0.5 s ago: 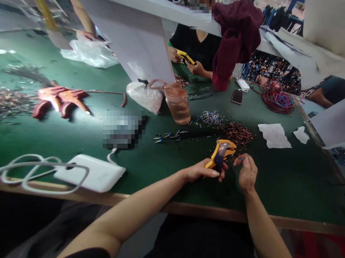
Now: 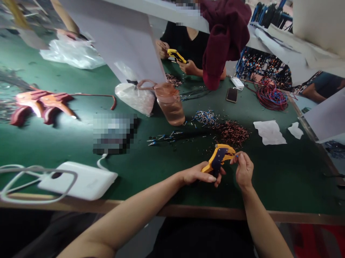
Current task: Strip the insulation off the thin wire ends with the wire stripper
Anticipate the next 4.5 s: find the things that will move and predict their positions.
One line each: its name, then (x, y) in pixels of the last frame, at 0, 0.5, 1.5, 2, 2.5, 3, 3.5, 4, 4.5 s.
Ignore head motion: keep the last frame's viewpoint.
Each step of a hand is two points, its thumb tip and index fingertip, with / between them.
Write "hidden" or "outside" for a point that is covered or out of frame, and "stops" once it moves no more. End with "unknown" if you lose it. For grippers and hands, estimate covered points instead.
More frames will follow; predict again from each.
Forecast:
yellow and navy wire stripper: (218, 158) (218, 161) (216, 156) (217, 157) (214, 152) (218, 159) (218, 160) (212, 152) (215, 154)
thin dark wire with blue tip: (237, 155) (237, 155) (233, 160) (230, 159) (235, 158) (236, 156) (235, 155) (236, 156) (230, 158)
left hand: (214, 182)/(224, 175) (219, 181)/(217, 181) (219, 179)/(223, 167) (222, 178)/(218, 173) (216, 173)/(220, 167) (214, 182)/(223, 175) (218, 180)/(219, 179) (215, 173)/(221, 166) (218, 176)/(222, 166)
right hand: (240, 154)/(235, 163) (240, 154)/(234, 164) (233, 159)/(231, 168) (230, 160)/(229, 170) (237, 157)/(233, 167) (240, 155)/(235, 163) (238, 155)/(234, 165) (237, 155)/(234, 164) (231, 158)/(228, 165)

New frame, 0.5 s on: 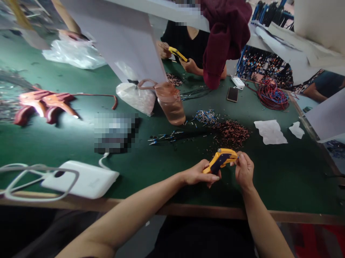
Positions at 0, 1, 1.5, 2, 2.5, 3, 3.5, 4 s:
yellow and navy wire stripper: (219, 161) (217, 155) (217, 156) (215, 151) (219, 159) (218, 159) (213, 151) (216, 153)
thin dark wire with blue tip: (237, 155) (234, 159) (230, 159) (236, 157) (237, 155) (236, 154) (237, 155) (230, 157)
left hand: (220, 180)/(217, 180) (220, 178)/(224, 166) (222, 177)/(219, 173) (217, 173)/(221, 166) (215, 182)/(224, 174) (218, 179)/(220, 178) (215, 172)/(222, 166) (219, 176)/(223, 165)
right hand: (240, 153)/(235, 163) (234, 158)/(232, 168) (230, 159)/(229, 170) (237, 156)/(234, 167) (240, 154)/(236, 163) (238, 155)/(235, 164) (238, 154)/(234, 164) (231, 158)/(229, 164)

